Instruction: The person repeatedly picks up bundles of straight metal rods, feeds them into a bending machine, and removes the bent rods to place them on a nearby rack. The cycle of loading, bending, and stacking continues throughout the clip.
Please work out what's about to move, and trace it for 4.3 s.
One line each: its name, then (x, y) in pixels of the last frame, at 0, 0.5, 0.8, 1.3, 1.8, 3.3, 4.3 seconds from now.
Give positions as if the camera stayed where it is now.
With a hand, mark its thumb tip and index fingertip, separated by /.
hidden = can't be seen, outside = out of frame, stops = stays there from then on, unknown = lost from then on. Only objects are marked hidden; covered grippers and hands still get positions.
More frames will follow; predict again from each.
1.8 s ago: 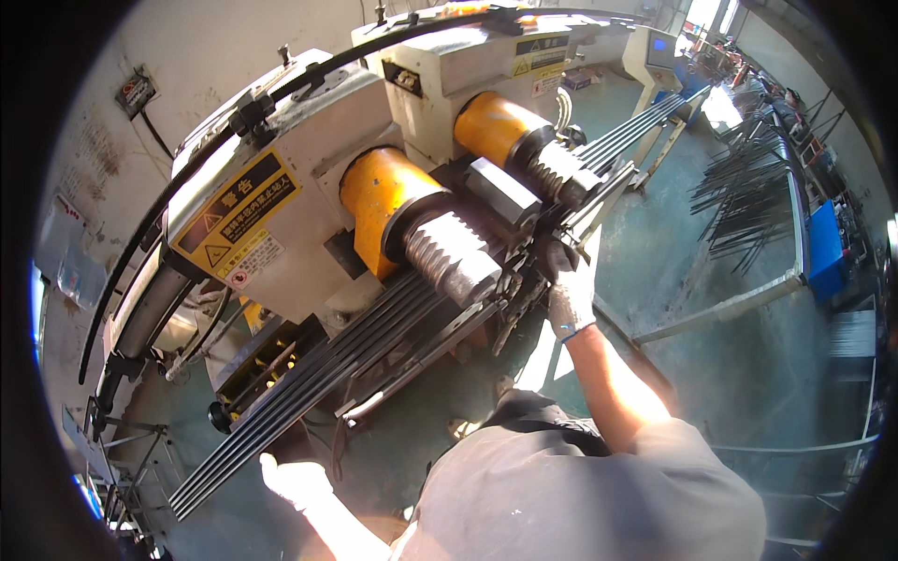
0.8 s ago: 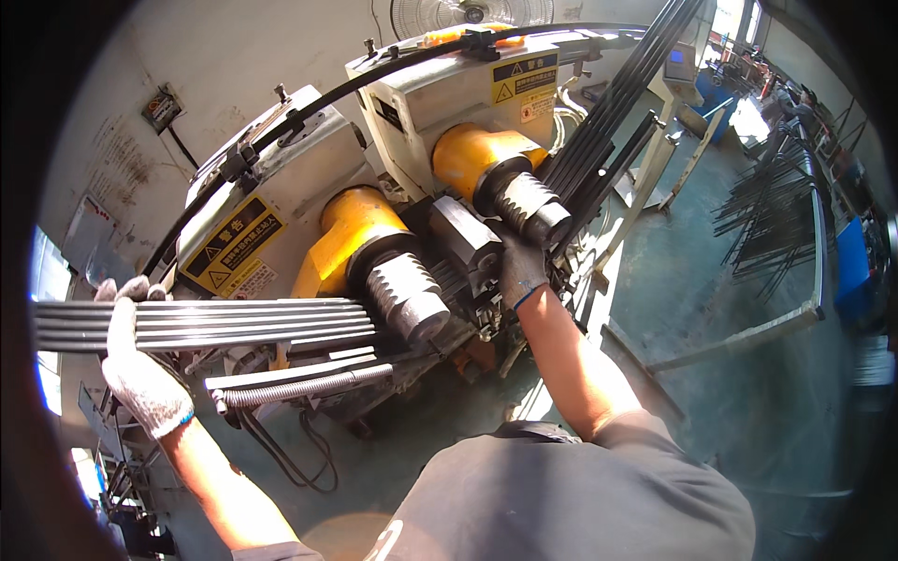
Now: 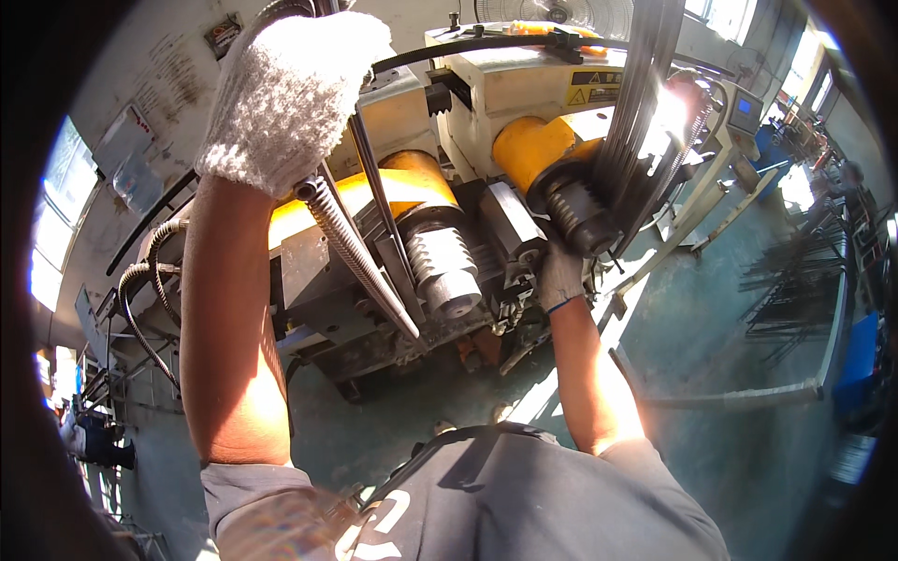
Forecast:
bundle of dark metal rods: (505, 264) (499, 264) (503, 263) (501, 264) (502, 263) (558, 318) (814, 361)
left hand: (328, 52)/(351, 34) (325, 62)/(347, 40) (328, 61)/(349, 38) (329, 66)/(349, 44) (327, 99)/(340, 90) (227, 192)/(224, 147) (670, 442)/(664, 435)
right hand: (542, 242)/(537, 215) (536, 235)/(529, 221) (540, 230)/(533, 225) (547, 226)/(538, 215) (541, 245)/(526, 245) (558, 266)/(550, 258) (833, 350)/(831, 349)

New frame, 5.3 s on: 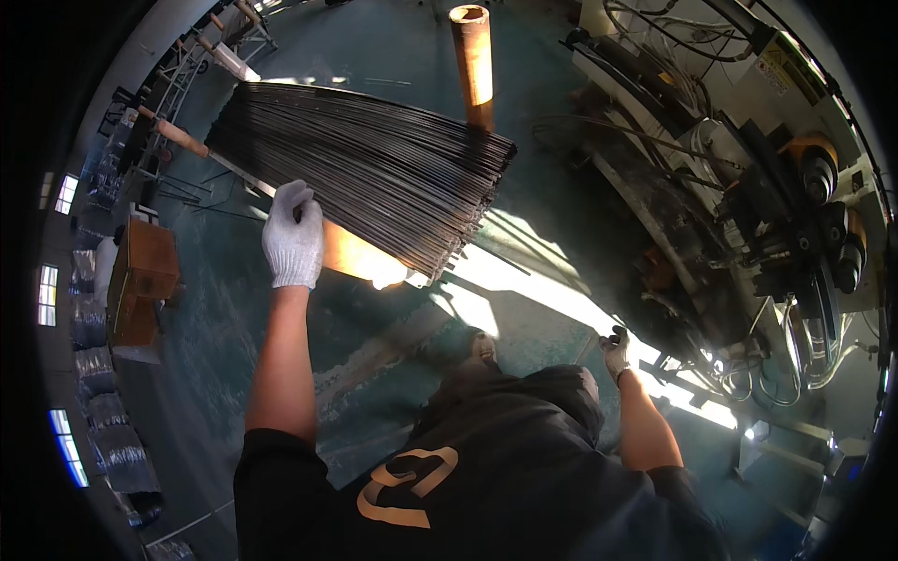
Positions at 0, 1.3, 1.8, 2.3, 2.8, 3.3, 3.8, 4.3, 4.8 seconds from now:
bundle of dark metal rods: hidden hidden hidden (388, 171) (457, 184) (678, 183) (773, 190) (782, 191) (787, 210)
left hand: (312, 204)/(305, 187) (291, 197)/(291, 193) (293, 198)/(292, 196) (438, 205)/(433, 195) (433, 168)/(444, 166) (609, 28)/(616, 31) (648, 14)/(652, 16) (686, 69)/(691, 75) (644, 34)/(652, 40)
right hand: (601, 338)/(613, 329) (437, 225)/(442, 218) (430, 217)/(447, 212) (548, 258)/(576, 259) (667, 351)/(678, 347) (757, 383)/(761, 380) (814, 305)/(811, 305) (820, 259)/(817, 252) (817, 255)/(811, 251)

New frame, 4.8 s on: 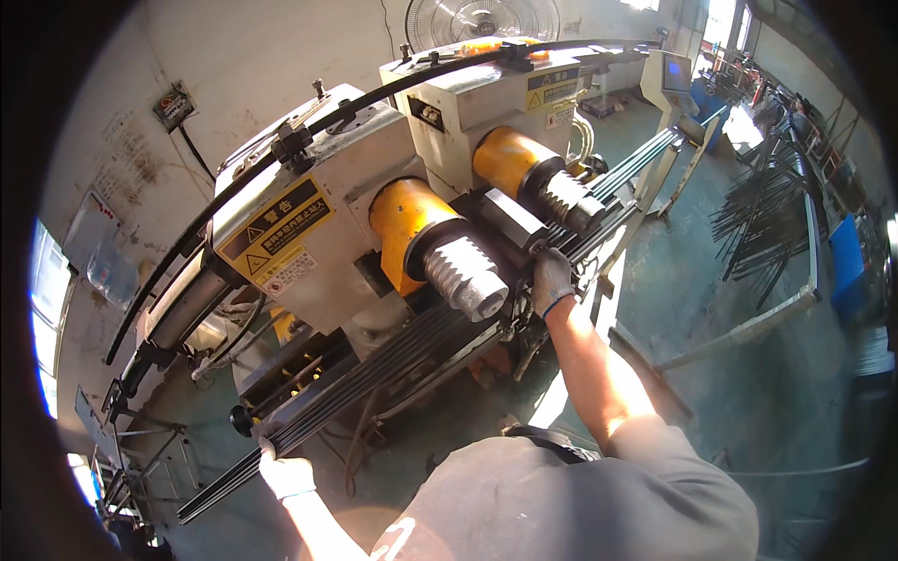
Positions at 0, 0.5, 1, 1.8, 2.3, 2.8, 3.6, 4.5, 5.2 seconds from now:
bundle of dark metal rods: (480, 297) (505, 291) (476, 304) (418, 344) (465, 313) (545, 300) (528, 279) (504, 257) (517, 244)
left hand: (258, 437)/(262, 425) (276, 420)/(288, 405) (305, 413)/(313, 400) (197, 497)/(195, 489) (194, 503)/(200, 490) (295, 489)/(302, 471) (355, 429)/(357, 421) (240, 444)/(240, 416) (135, 217)/(140, 172)
right hand: (532, 242)/(526, 253) (562, 267)/(550, 269) (550, 323)/(546, 324) (561, 430)/(569, 425) (522, 406)/(528, 417) (530, 373)/(532, 381) (543, 347)/(546, 348) (545, 232)/(527, 248) (533, 243)/(521, 221)

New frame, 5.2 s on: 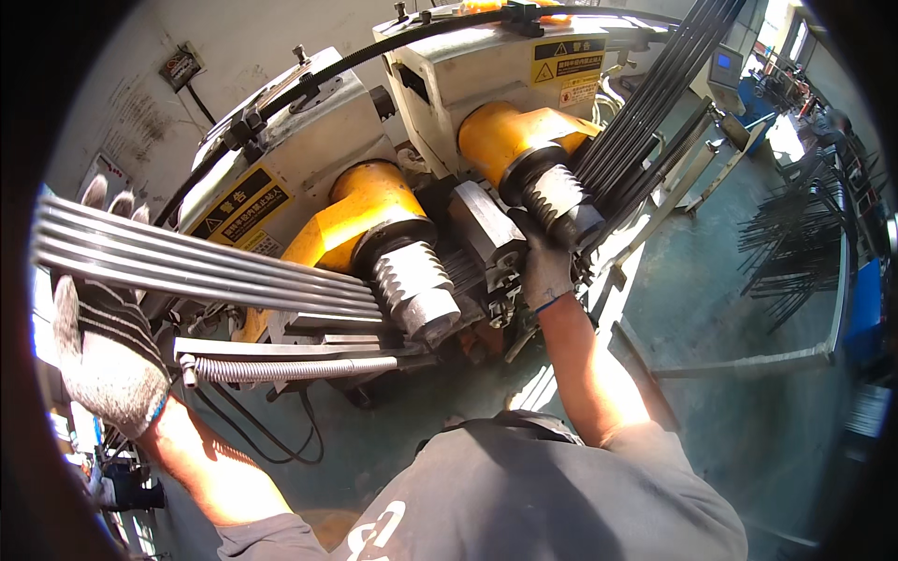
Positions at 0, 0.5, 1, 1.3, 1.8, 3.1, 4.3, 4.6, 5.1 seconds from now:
bundle of dark metal rods: (474, 264) (474, 274) (476, 279) (478, 278) (489, 279) (483, 276) (839, 397) (838, 368) (833, 288)
left hand: (71, 275)/(81, 212) (176, 123)/(202, 68) (199, 100)/(242, 72) (216, 98)/(238, 73) (193, 9)/(231, 0) (172, 132)/(189, 119) (540, 471)/(547, 450) (610, 447)/(614, 439) (619, 458)/(614, 454)
right hand: (523, 241)/(513, 214) (511, 237)/(511, 214) (516, 225)/(515, 208) (517, 217)/(514, 209) (516, 216)/(511, 205) (502, 244)/(503, 231) (831, 368)/(829, 369) (846, 335)/(848, 336) (819, 285)/(821, 280)

